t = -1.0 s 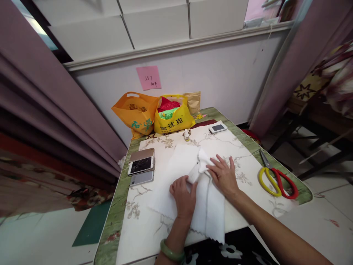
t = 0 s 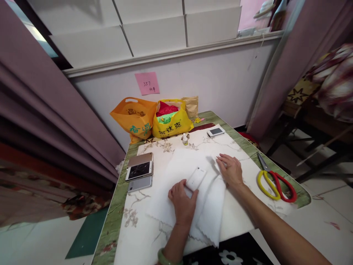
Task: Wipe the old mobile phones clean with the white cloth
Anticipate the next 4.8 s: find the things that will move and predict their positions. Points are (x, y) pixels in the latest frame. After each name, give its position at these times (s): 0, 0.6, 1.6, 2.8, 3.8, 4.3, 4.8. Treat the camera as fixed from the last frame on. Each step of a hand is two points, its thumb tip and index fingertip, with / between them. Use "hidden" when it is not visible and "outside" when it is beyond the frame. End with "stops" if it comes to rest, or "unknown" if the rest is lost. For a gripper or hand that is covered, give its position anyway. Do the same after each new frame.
white cloth with zigzag edges: (202, 197) (201, 201) (199, 201) (206, 195) (202, 197) (196, 206) (197, 205)
white keypad phone: (195, 180) (194, 183) (192, 170) (196, 167) (194, 173) hidden hidden
left hand: (193, 189)/(187, 182) (193, 191)/(187, 178) (195, 181)/(192, 175) (199, 175)/(199, 171) (196, 173)/(193, 170) (182, 172)/(188, 170) (182, 171)/(190, 167)
right hand: (217, 160)/(216, 159) (200, 176)/(194, 173) (203, 170)/(202, 166) (200, 160)/(196, 159) (207, 155)/(204, 163) (188, 185)/(180, 171) (190, 176)/(182, 166)

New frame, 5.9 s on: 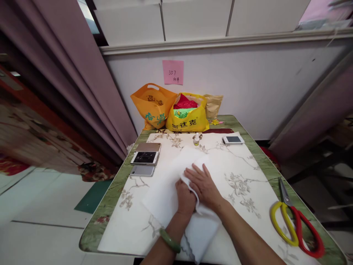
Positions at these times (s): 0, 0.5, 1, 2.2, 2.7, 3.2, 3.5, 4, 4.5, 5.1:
white cloth with zigzag edges: (196, 215) (197, 213) (202, 202) (203, 203) (203, 206) (203, 208) (204, 209) (200, 202) (206, 206) (201, 209)
white keypad phone: hidden (192, 180) (204, 177) (198, 176) (198, 181) (204, 182) (204, 185) (196, 171) (189, 191) (187, 189)
left hand: (195, 183)/(198, 180) (193, 182)/(196, 174) (199, 188)/(205, 176) (199, 184)/(188, 169) (203, 185)/(192, 170) (209, 191)/(200, 176) (210, 193)/(202, 178) (193, 179)/(183, 168) (175, 173)/(186, 172) (176, 169)/(187, 170)
right hand: (195, 180)/(188, 169) (199, 174)/(193, 165) (221, 159)/(212, 160) (232, 162)/(227, 159) (207, 170)/(204, 164) (213, 167)/(211, 170) (212, 168)/(212, 170) (228, 160)/(219, 162) (224, 160)/(217, 162) (203, 173)/(206, 174)

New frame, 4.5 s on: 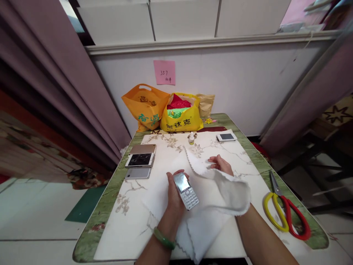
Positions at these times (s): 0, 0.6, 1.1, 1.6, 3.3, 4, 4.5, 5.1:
white cloth with zigzag edges: (203, 203) (199, 207) (199, 203) (193, 206) (196, 205) (196, 207) (197, 207) (199, 204)
white keypad phone: (186, 191) (183, 189) (189, 173) hidden hidden hidden (189, 167) (186, 178)
left hand: (171, 173)/(182, 172) (172, 170)/(184, 170) (179, 164)/(188, 161) (189, 166)/(195, 164) (188, 164)/(200, 164) (181, 165)/(195, 165) (175, 163)/(194, 160) (191, 167)/(201, 167)
right hand: (218, 157)/(212, 160) (199, 171)/(202, 172) (214, 162)/(208, 163) (190, 176)/(190, 160) (193, 174)/(193, 158) (189, 182)/(185, 165) (195, 174)/(195, 159) (208, 163)/(210, 152)

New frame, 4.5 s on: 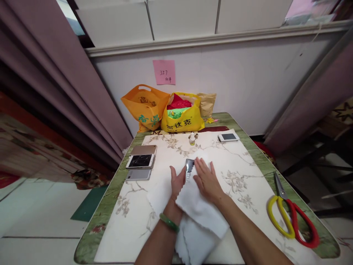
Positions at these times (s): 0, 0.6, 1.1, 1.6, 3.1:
white cloth with zigzag edges: (197, 211) (199, 207) (199, 211) (195, 209) (199, 193)
white keypad phone: (189, 169) (186, 181) (184, 191) (177, 184) (179, 212)
left hand: (175, 165)/(195, 161) (191, 169)/(202, 169) (187, 187)/(185, 177) (180, 182)/(177, 168) (180, 220)/(190, 205)
right hand: (196, 176)/(195, 160) (209, 165)/(211, 153) (204, 170)/(201, 161) (201, 175)/(202, 171) (203, 176)/(206, 165)

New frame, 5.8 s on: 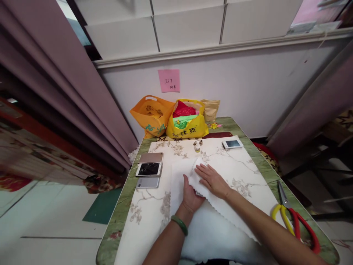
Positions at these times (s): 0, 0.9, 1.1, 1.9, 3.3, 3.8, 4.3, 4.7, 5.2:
white cloth with zigzag edges: (210, 210) (207, 216) (209, 213) (208, 217) (209, 215) (209, 213) (208, 214) (210, 214) (210, 211)
white keypad phone: (199, 193) (201, 188) (201, 186) hidden (205, 186) (203, 181) (201, 184) (205, 182) (208, 183)
left hand: (189, 174)/(201, 169) (187, 174)/(200, 171) (187, 173)/(202, 169) (188, 174)/(203, 172) (204, 180)/(209, 186) (201, 177)/(205, 179) (200, 178)/(205, 176) (203, 180)/(205, 176) (205, 192)/(203, 183)
right hand: (201, 180)/(196, 168) (198, 187)/(195, 173) (201, 174)/(199, 162) (200, 184)/(196, 171) (207, 167)/(204, 174) (209, 170)/(203, 171) (200, 181)/(203, 163) (208, 165)/(205, 167) unknown

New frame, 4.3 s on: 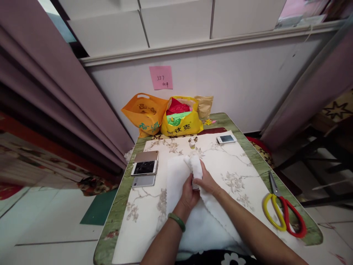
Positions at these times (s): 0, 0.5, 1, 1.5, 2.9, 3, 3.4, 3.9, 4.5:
white keypad phone: (196, 179) (199, 178) (202, 178) (192, 179) (198, 182) (198, 182) (192, 183) (187, 186) (191, 182)
left hand: (194, 174)/(199, 172) (197, 175)/(200, 172) (200, 186)/(197, 178) (192, 187)/(191, 180) (200, 191)/(192, 177) (198, 192)/(191, 176) (195, 189)/(186, 174) (191, 189)/(179, 174) (189, 189)/(179, 174)
right hand: (194, 177)/(198, 159) (202, 161)/(199, 163) unknown

